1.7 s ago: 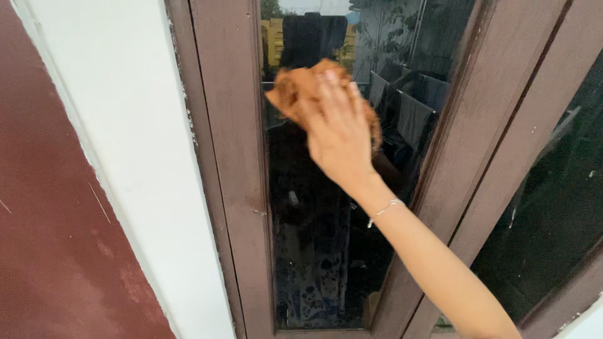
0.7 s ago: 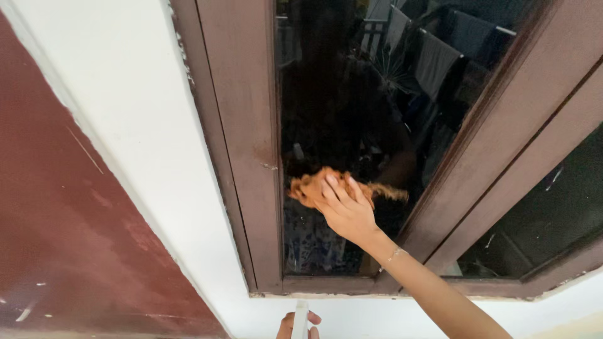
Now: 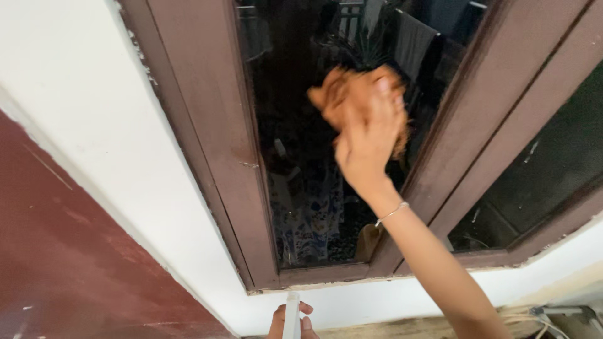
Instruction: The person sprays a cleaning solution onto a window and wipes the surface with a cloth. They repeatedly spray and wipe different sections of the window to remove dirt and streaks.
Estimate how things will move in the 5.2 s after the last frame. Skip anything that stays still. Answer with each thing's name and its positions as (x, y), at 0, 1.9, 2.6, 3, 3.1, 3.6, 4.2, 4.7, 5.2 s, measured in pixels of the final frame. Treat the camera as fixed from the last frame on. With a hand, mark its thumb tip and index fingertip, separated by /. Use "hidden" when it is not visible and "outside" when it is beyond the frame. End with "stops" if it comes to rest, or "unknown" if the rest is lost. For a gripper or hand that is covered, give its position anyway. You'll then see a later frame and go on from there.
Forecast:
orange cloth: (361, 102) (303, 227) (385, 311) (463, 315) (484, 299) (567, 291) outside outside outside
white spray bottle: (292, 317) hidden hidden (319, 286) (338, 281) (430, 274) (528, 252) (583, 245) outside
right hand: (350, 123)/(348, 99) (307, 247)/(310, 225) (384, 315)/(392, 294) (467, 318)/(470, 296) (494, 307)/(492, 287) (588, 298)/(575, 272) outside outside outside

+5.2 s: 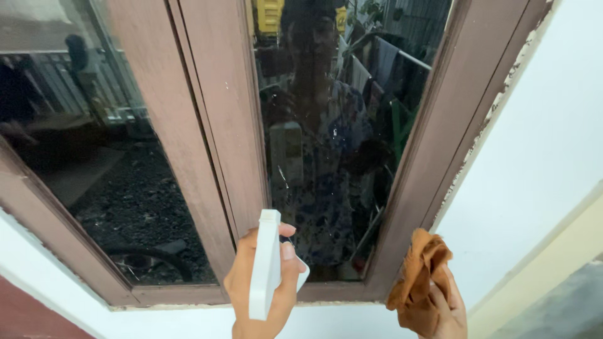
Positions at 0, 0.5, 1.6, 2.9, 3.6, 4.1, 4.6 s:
orange cloth: (420, 281) (433, 277) (450, 280) (374, 118) (314, 149) (376, 64) (292, 157)
white spray bottle: (269, 266) (303, 264) (338, 267) (274, 315) (278, 308) (265, 308) (271, 306)
left hand: (290, 247)/(282, 232) (317, 249)/(307, 239) (347, 257)/(341, 250) (290, 315)/(288, 315) (288, 306)/(284, 301) (274, 304)/(272, 295) (282, 300)/(279, 291)
right hand: (431, 283)/(431, 254) (447, 283)/(442, 254) (463, 284)/(462, 257) (362, 128)/(366, 107) (305, 168)/(300, 155) (355, 75)/(360, 48) (281, 174)/(278, 162)

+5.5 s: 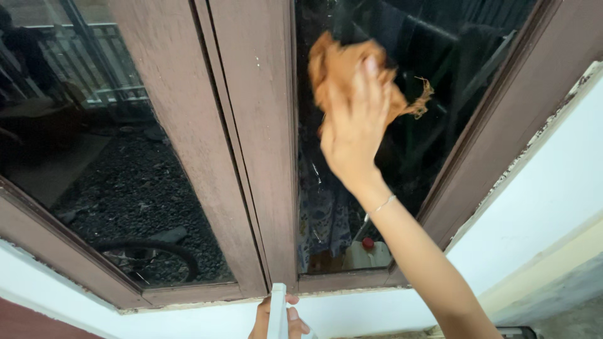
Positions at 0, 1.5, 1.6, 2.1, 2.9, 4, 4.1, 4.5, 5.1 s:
orange cloth: (353, 80) (324, 207) (326, 210) (332, 86) (325, 210) (354, 202) (371, 183) (405, 107) (393, 210)
white spray bottle: (278, 313) (276, 306) (276, 306) (277, 309) (274, 312) (282, 310) (282, 310) (285, 308) (299, 310)
left hand: (293, 314)/(288, 299) (292, 312)/(285, 298) (291, 310)/(284, 297) (289, 311)/(283, 295) (287, 315)/(282, 299) (298, 320)/(290, 299) (298, 317)/(291, 299) (300, 314)/(294, 299) (313, 316)/(307, 303)
right hand: (334, 110)/(334, 82) (306, 217)/(308, 207) (306, 219)/(309, 209) (312, 118)/(312, 89) (310, 220)/(309, 209) (339, 211)/(341, 198) (352, 193)/(357, 176) (382, 123)/(390, 97) (377, 215)/(383, 203)

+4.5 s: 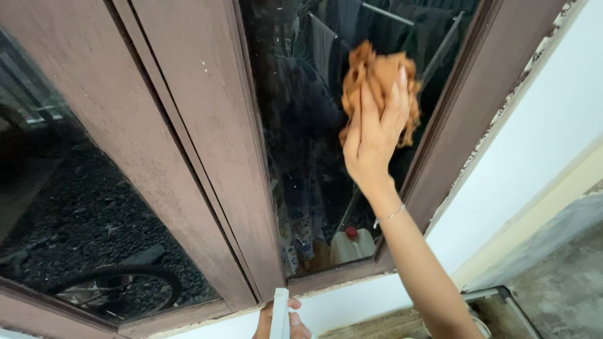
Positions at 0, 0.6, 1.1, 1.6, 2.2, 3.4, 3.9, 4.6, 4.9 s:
orange cloth: (381, 92) (378, 199) (421, 75) (375, 205) (411, 78) (361, 185) (357, 227) (380, 124) (334, 206)
white spray bottle: (281, 315) (296, 314) (307, 315) (309, 321) (317, 324) (313, 331) (305, 336) (297, 333) (291, 332)
left hand: (297, 318)/(289, 303) (311, 318)/(303, 305) (321, 315)/(315, 304) (324, 321)/(318, 314) (330, 326)/(324, 313) (325, 328)/(321, 318) (319, 330)/(315, 322) (311, 333)/(306, 320) (304, 329)/(300, 318)
right hand: (359, 112)/(364, 83) (363, 206)/(367, 193) (401, 94)/(411, 60) (360, 210)/(364, 199) (390, 103)/(395, 76) (349, 203)/(344, 189) (346, 238)/(344, 228) (362, 141)/(364, 118) (321, 223)/(317, 210)

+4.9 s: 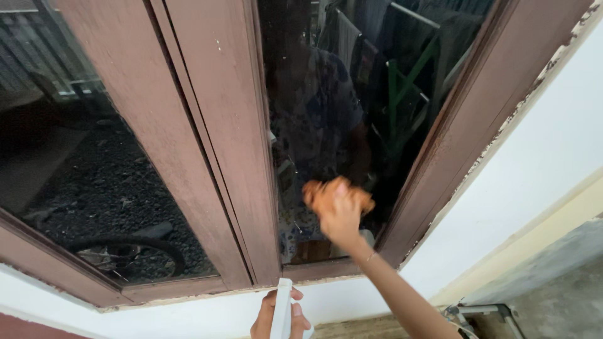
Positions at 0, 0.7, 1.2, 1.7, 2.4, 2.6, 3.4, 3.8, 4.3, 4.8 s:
orange cloth: (337, 198) (329, 190) (318, 157) (310, 239) (315, 88) (309, 126) (308, 170) (323, 99) (321, 215) (421, 64)
white spray bottle: (282, 310) (277, 311) (270, 301) (269, 295) (264, 296) (263, 295) (281, 286) (282, 280) (293, 296) (306, 318)
left hand: (294, 308)/(292, 298) (289, 310)/(287, 301) (280, 299)/(279, 291) (280, 297)/(278, 287) (272, 294)/(271, 284) (273, 292)/(271, 283) (288, 283)/(289, 283) (290, 277)/(290, 277) (304, 298)/(301, 292) (320, 317)/(315, 313)
right hand: (323, 213)/(320, 200) (322, 200)/(316, 191) (301, 174)/(303, 155) (302, 250)/(299, 243) (300, 116)/(298, 89) (293, 146)/(294, 122) (294, 183)/(292, 171) (306, 120)/(308, 93) (315, 229)/(308, 222) (397, 91)/(400, 58)

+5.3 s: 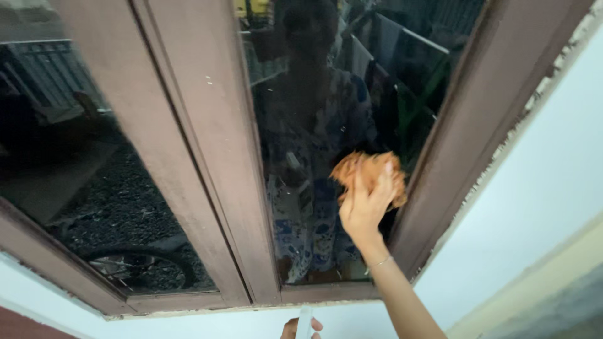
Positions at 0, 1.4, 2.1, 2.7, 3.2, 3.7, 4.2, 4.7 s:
orange cloth: (369, 178) (368, 165) (356, 183) (386, 52) (339, 215) (367, 27) (292, 162) (281, 62)
white spray bottle: (304, 324) (308, 325) (308, 320) (292, 322) (289, 328) (275, 316) (274, 317) (268, 322)
left hand: (319, 329)/(313, 326) (324, 332)/(317, 324) (320, 322)/(313, 318) (312, 324)/(307, 317) (307, 327)/(301, 319) (290, 316)/(283, 310) (287, 321)/(281, 311) (285, 325)/(287, 317)
right hand: (351, 188)/(358, 166) (350, 177)/(356, 153) (343, 196)/(343, 179) (367, 71)/(368, 33) (325, 225)/(323, 211) (342, 48)/(350, 11) (279, 180)/(270, 161) (267, 92)/(249, 56)

